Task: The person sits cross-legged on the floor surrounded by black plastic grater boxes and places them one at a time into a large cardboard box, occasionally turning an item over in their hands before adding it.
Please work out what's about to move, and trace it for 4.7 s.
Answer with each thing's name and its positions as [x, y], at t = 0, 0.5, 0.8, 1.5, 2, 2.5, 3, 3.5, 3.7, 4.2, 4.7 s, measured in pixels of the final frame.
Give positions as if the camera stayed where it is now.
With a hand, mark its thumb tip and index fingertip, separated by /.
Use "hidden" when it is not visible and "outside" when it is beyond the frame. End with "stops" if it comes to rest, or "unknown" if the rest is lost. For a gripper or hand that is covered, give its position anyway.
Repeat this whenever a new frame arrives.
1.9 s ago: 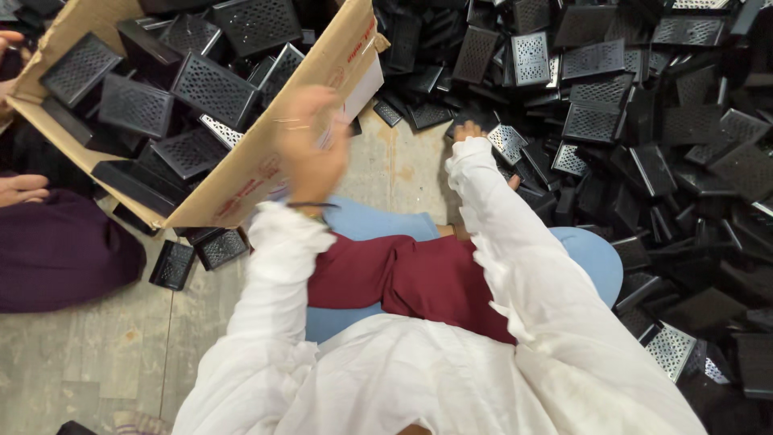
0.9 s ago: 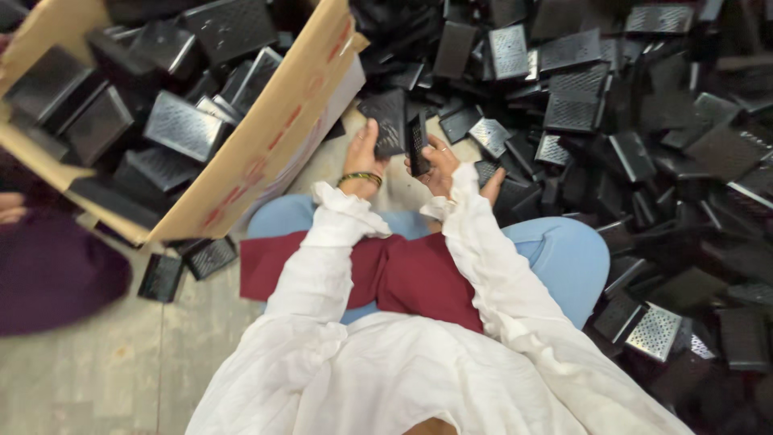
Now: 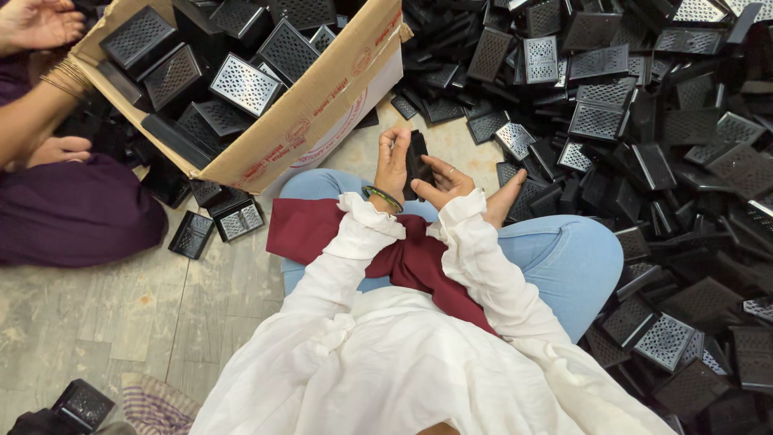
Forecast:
black plastic grater box: [415, 163] [409, 163] [414, 163] [380, 130] [170, 14] [170, 14] [170, 14] [170, 14] [170, 14] hidden hidden
black plastic grater box: hidden hidden hidden hidden hidden hidden [430, 174] [416, 180] [411, 175] [416, 178] [421, 180]
left hand: [400, 135]/[403, 134] [412, 147]/[405, 139] [411, 146]/[406, 135] [371, 152]/[356, 135] [363, 151]/[350, 126] [412, 181]/[405, 174] [432, 197]/[416, 160] [408, 159]/[410, 150] [393, 151]/[405, 142] [403, 148]/[416, 145] [406, 153]/[420, 148]
right hand: [416, 185]/[423, 156] [413, 191]/[418, 164] [438, 177]/[435, 165] [430, 176]/[438, 162] [463, 92]/[484, 73] [459, 138]/[470, 92] [423, 168]/[433, 153] [424, 188]/[427, 164] [446, 176]/[447, 164] [423, 178]/[430, 158] [416, 188]/[426, 162]

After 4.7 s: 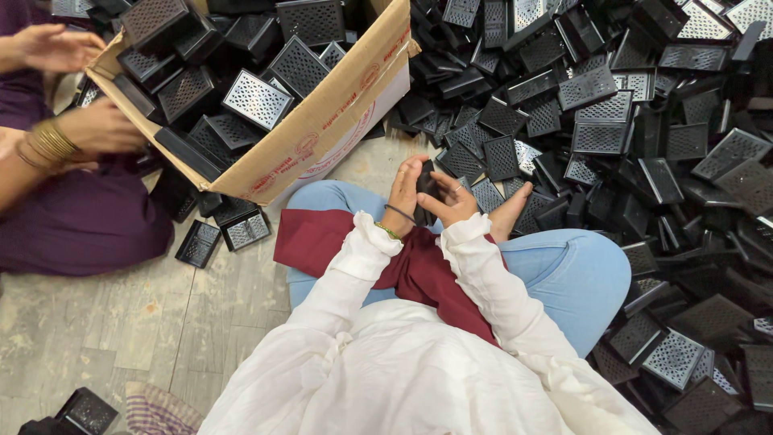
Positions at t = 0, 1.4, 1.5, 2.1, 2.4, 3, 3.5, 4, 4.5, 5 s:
black plastic grater box: [426, 191] [431, 155] [440, 144] [439, 177] [431, 175] [221, 41] hidden hidden hidden hidden
black plastic grater box: hidden hidden hidden hidden hidden [452, 199] [435, 187] [395, 175] [427, 188] [414, 173]
left hand: [411, 165]/[426, 159] [421, 128]/[426, 131] [443, 159]/[431, 146] [424, 197]/[422, 184] [413, 191]/[411, 178] [238, 44]/[191, 26] [415, 176]/[425, 184] [380, 160]/[395, 143] [407, 153]/[426, 163] [385, 138]/[412, 138]
right hand: [422, 199]/[431, 174] [454, 177]/[448, 176] [461, 176]/[458, 174] [466, 159]/[459, 152] [456, 154]/[447, 147] [451, 209]/[471, 174] [433, 186]/[444, 165] [457, 180]/[466, 162] [436, 177]/[447, 165] [419, 189]/[427, 167]

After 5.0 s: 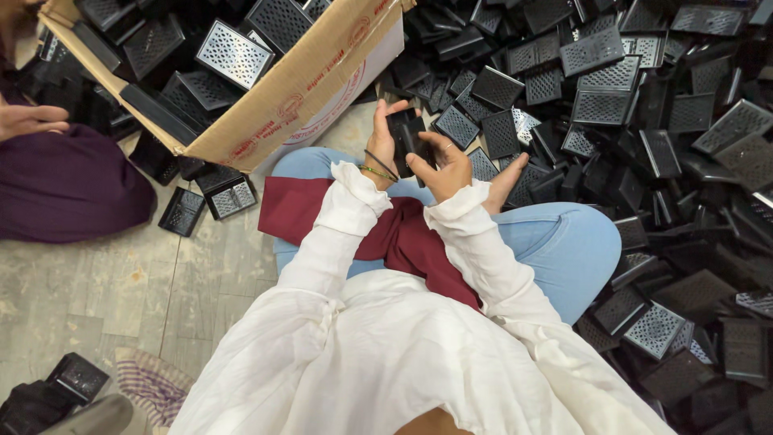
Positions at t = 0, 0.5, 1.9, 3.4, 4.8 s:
black plastic grater box: [408, 141] [416, 155] outside [154, 41] [154, 41]
black plastic grater box: hidden hidden hidden [391, 99] [415, 153]
left hand: [378, 103]/[406, 103] [410, 128]/[409, 113] outside [401, 123]/[388, 103] [385, 119]/[409, 122]
right hand: [412, 159]/[421, 135] [415, 156]/[420, 136] [444, 115]/[458, 97] [436, 183]/[454, 153] [411, 177]/[421, 150]

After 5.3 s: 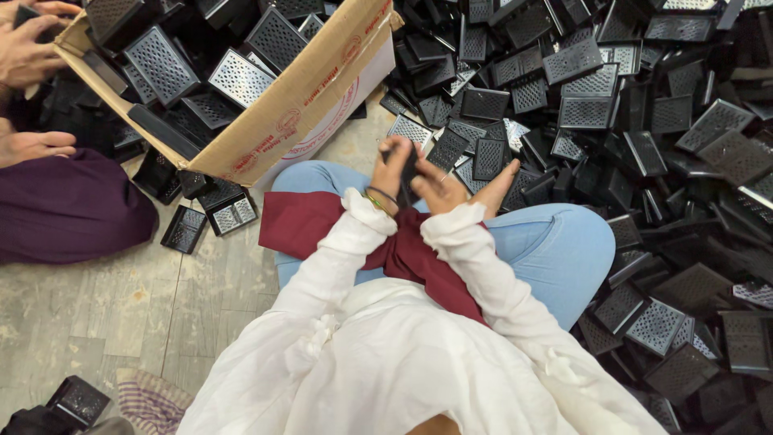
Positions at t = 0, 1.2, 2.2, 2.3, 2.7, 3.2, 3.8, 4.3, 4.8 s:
black plastic grater box: [405, 172] [234, 40] hidden hidden hidden hidden hidden hidden hidden
black plastic grater box: hidden hidden hidden hidden hidden [438, 143] [423, 168] [422, 163] [418, 178]
left hand: [403, 142]/[406, 138] [219, 15]/[230, 26] [504, 83]/[504, 48] [516, 95]/[526, 36] [480, 142]/[494, 94] [437, 118]/[431, 120] [408, 136]/[392, 102] [395, 132]/[416, 128] [425, 161]/[421, 149]
right hand: [416, 184]/[419, 163] [434, 182]/[448, 158] [618, 64]/[642, 53] [618, 32]/[643, 19] [500, 93]/[509, 72] [477, 132]/[495, 117] [412, 187]/[426, 158] [411, 183]/[423, 154] [418, 192]/[429, 168]

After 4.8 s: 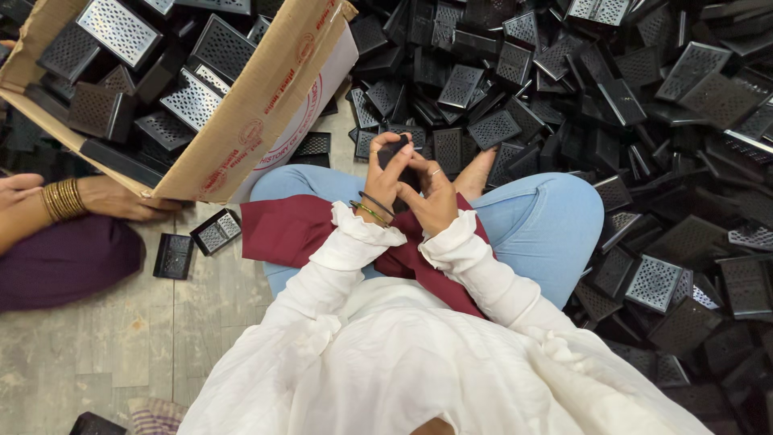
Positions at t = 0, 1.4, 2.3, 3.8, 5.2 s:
black plastic grater box: [400, 167] [141, 24] [212, 66] stops
black plastic grater box: hidden hidden [386, 97] [387, 146] hidden
left hand: [404, 149]/[398, 137] [156, 24]/[90, 4] [395, 107]/[368, 84] [372, 117]/[369, 107] [196, 45]/[149, 18]
right hand: [400, 181]/[408, 156] [387, 168]/[401, 134] [438, 220]/[435, 208] [406, 156]/[401, 134] [416, 112]/[429, 100]

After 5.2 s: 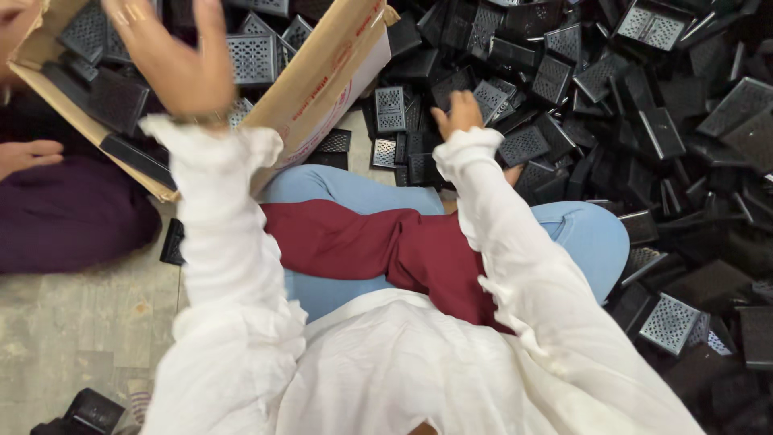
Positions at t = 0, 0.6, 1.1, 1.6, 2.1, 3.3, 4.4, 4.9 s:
black plastic grater box: [449, 91] [393, 163] [377, 158] [381, 159] [385, 165] [418, 161] outside [157, 28]
black plastic grater box half: hidden hidden hidden hidden hidden [433, 122] [425, 113] [371, 159]
left hand: [223, 34]/[176, 3] [385, 131]/[394, 137] [364, 126]/[372, 133] [372, 129]/[373, 131] [382, 132]/[386, 135] [400, 137]/[417, 127] [253, 64]/[203, 44] [342, 132]/[359, 117]
right hand: [438, 112]/[453, 101] [400, 181]/[402, 161] [442, 134]/[468, 85] [464, 112]/[493, 95] [456, 112]/[466, 106] [410, 189]/[423, 159] [420, 131]/[438, 100] [419, 162]/[418, 157]

